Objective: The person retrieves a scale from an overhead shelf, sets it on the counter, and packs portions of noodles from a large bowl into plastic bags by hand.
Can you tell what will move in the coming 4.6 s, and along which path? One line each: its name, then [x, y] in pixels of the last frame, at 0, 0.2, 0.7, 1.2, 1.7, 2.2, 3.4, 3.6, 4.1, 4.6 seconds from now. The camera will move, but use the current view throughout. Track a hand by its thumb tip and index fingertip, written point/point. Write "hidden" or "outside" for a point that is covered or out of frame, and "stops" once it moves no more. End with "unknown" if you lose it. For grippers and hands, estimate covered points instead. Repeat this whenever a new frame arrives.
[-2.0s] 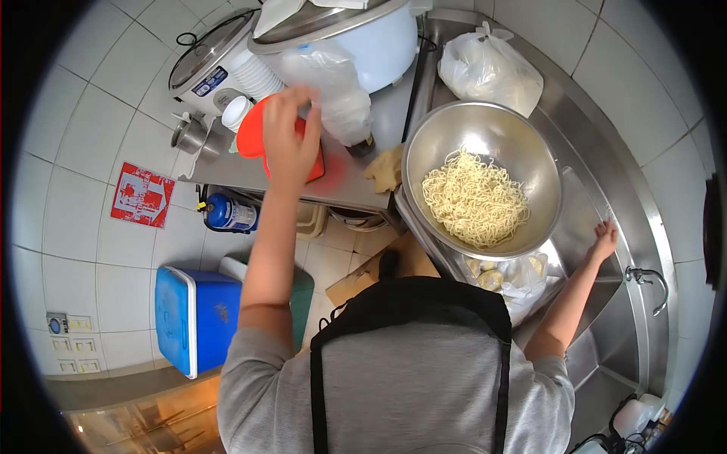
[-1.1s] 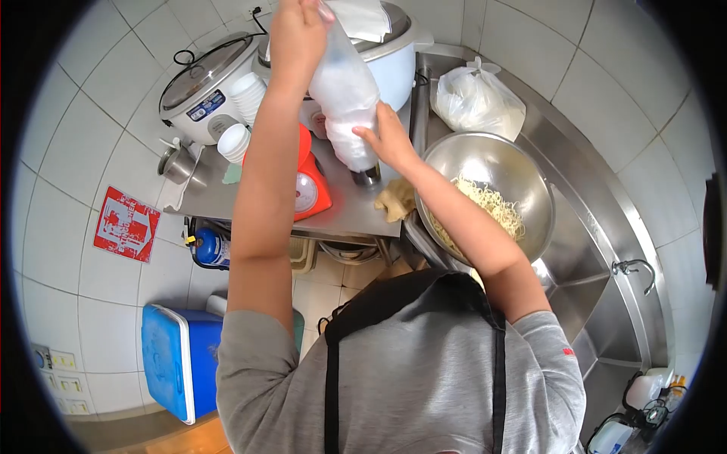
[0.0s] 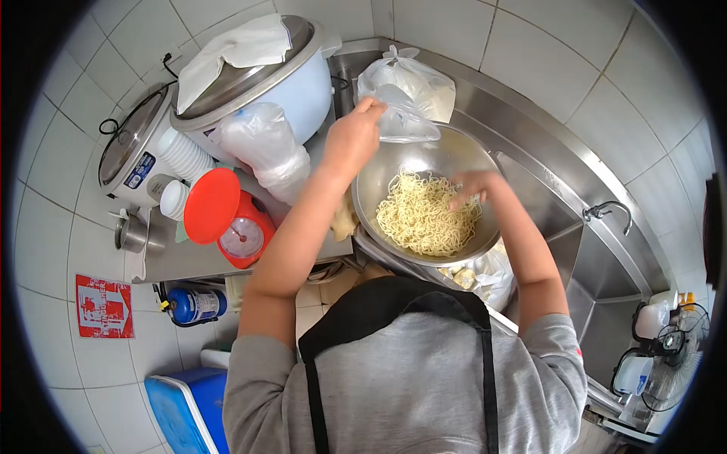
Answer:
clear plastic bag: [402, 118] [416, 124] [412, 130] [399, 123] [414, 144] [425, 129] [419, 167] [420, 185] [422, 197] [421, 195]
handful of yellow noodles: hidden hidden [464, 161] [446, 180] [437, 201] [453, 181] [441, 163] [447, 140] [422, 188] [428, 181]
left hand: [371, 125]/[384, 110] [387, 132]/[395, 116] [386, 135]/[394, 121] [377, 130]/[384, 116] [388, 147]/[395, 131] [430, 181]/[446, 154] [409, 151]/[400, 118] [422, 168]/[418, 138] [413, 179]/[408, 150] [406, 177]/[407, 147]
right hand: [450, 208]/[450, 179] [443, 233]/[424, 205] [475, 156]/[464, 134] [454, 162]/[454, 148] [443, 208]/[430, 192] [454, 160]/[444, 157] [446, 157]/[438, 150] [458, 120]/[448, 115] [430, 181]/[422, 158] [441, 162]/[434, 148]

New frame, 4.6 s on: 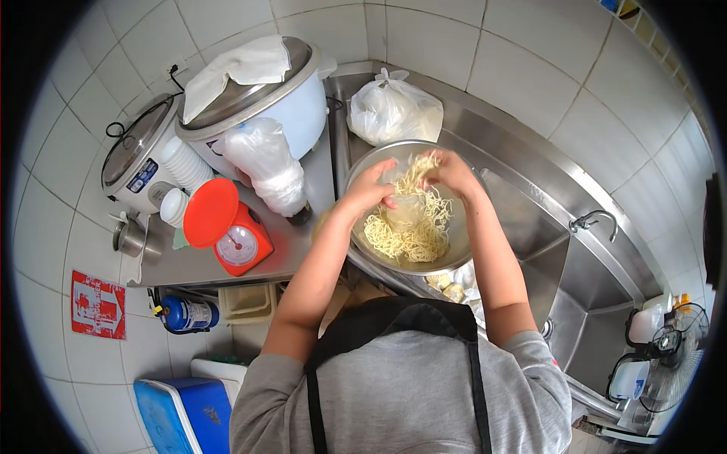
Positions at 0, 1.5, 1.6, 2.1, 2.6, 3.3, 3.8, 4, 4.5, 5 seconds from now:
clear plastic bag: [404, 207] [400, 194] [403, 196] [407, 192] [405, 193] [286, 164] [319, 191] [387, 203] [406, 217] [403, 223]
handful of yellow noodles: [411, 193] [399, 212] [401, 213] [402, 214] [400, 214] [293, 194] [317, 217] [382, 227] [401, 233] [399, 235]
handful of yellow noodles: hidden hidden hidden hidden hidden hidden [438, 144] [447, 94] [421, 136] [403, 197]
left hand: [390, 189]/[392, 162] [371, 188]/[378, 179] [381, 184]/[386, 177] [395, 188]/[388, 160] [394, 187]/[386, 159] [248, 151]/[241, 106] [299, 178]/[294, 133] [372, 194]/[374, 158] [407, 202]/[402, 175] [397, 205]/[393, 175]
right hand: [423, 176]/[417, 163] [413, 168]/[417, 154] [410, 173]/[425, 158] [426, 145]/[424, 141] [404, 130]/[402, 119] [397, 227]/[393, 201] [441, 138]/[436, 129] [456, 83]/[452, 75] [424, 128]/[421, 116] [410, 195]/[399, 186]

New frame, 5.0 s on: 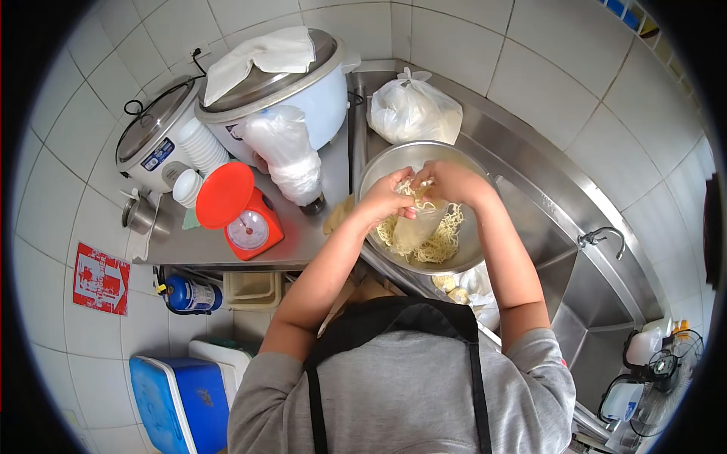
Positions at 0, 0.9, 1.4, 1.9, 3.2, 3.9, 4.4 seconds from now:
clear plastic bag: [416, 221] [409, 210] [411, 214] [289, 163] [222, 191] [222, 184] [396, 190]
left hand: [412, 202]/[410, 173] [394, 200]/[392, 175] [401, 206]/[393, 180] [232, 145]/[236, 110] [240, 199]/[241, 189] [203, 174]/[182, 145] [392, 192]/[383, 155]
right hand: [425, 194]/[415, 184] [436, 192]/[423, 176] [412, 179]/[407, 174] [456, 163]/[453, 164] [427, 200]/[429, 194] [412, 203]/[408, 200] [449, 139]/[452, 140]

